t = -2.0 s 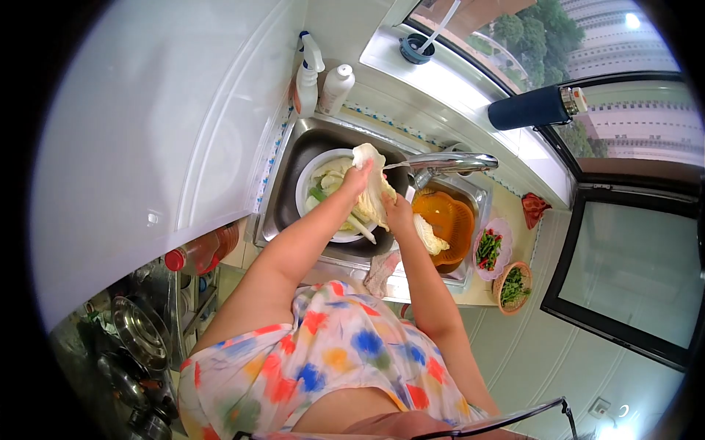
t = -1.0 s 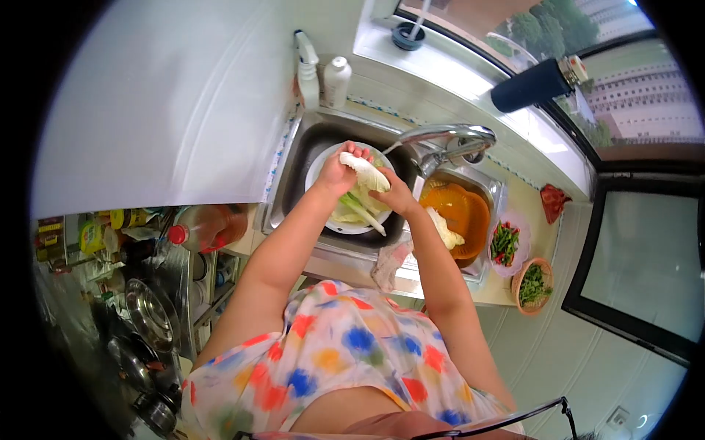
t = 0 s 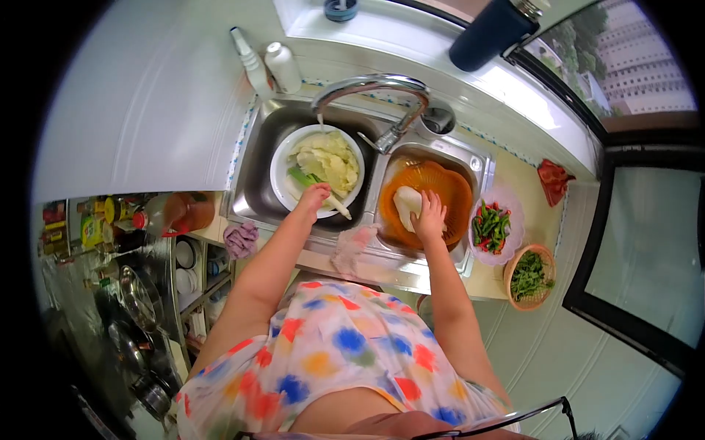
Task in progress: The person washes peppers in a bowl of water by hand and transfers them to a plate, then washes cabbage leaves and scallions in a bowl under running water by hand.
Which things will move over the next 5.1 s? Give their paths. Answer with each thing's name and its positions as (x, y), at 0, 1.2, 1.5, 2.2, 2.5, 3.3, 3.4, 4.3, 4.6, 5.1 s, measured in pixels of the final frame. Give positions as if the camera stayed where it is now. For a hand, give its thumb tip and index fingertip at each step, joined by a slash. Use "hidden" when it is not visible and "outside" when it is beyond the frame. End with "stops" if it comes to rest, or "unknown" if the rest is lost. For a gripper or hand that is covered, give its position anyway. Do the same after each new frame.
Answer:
pale napa cabbage leaf: (409, 205) (422, 213) stops
large pale napa cabbage leaf: (327, 158) (300, 161) (321, 160) (315, 153) (308, 154) (302, 155) (301, 155) (279, 193) (281, 182) (271, 193)
left hand: (327, 192)/(329, 186) (288, 179)/(290, 173) (308, 162)/(308, 165) (303, 136)/(306, 127) (303, 142)/(307, 129) (292, 138)/(292, 124) (290, 140)/(290, 125) (274, 185)/(273, 176) (277, 172)/(277, 162) (263, 175)/(267, 171)
right hand: (413, 214)/(424, 192) (319, 164)/(321, 153) (336, 166)/(334, 161) (340, 140)/(329, 138) (322, 139)/(312, 139) (332, 139)/(332, 140) (335, 143)/(336, 145) (285, 143)/(279, 122) (277, 121)/(284, 121) (275, 141)/(283, 144)

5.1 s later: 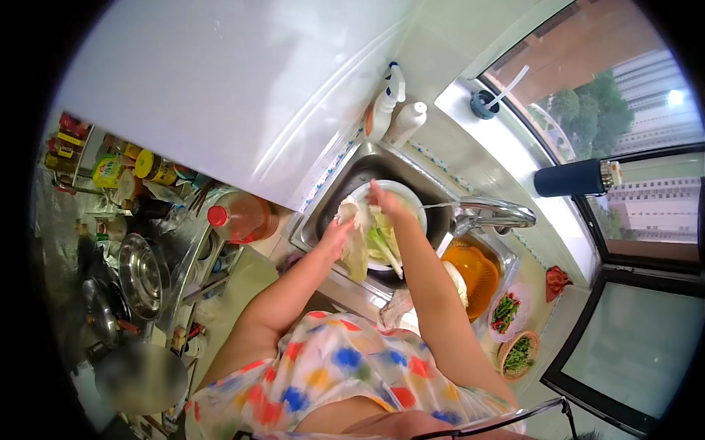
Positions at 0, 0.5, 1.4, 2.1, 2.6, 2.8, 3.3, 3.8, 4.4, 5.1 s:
large pale napa cabbage leaf: (354, 238) (400, 221) (423, 204) (431, 206) (431, 225) (424, 229) (429, 233) (457, 269) (451, 284) (457, 283)
left hand: (354, 218)/(354, 214) (414, 203)/(413, 202) (406, 221)/(405, 197) (433, 196)/(436, 195) (443, 206)/(440, 200) (436, 194)/(434, 200) (432, 182)/(434, 190) (429, 240)/(431, 243) (403, 248)/(403, 247) (377, 236)/(375, 232)
right hand: (369, 187)/(368, 190) (425, 201)/(422, 190) (449, 193)/(447, 187) (437, 232)/(443, 214) (425, 234)/(431, 225) (420, 239)/(424, 230) (437, 241)/(441, 225) (463, 284)/(466, 269) (459, 295)/(469, 286) (415, 227)/(416, 220)

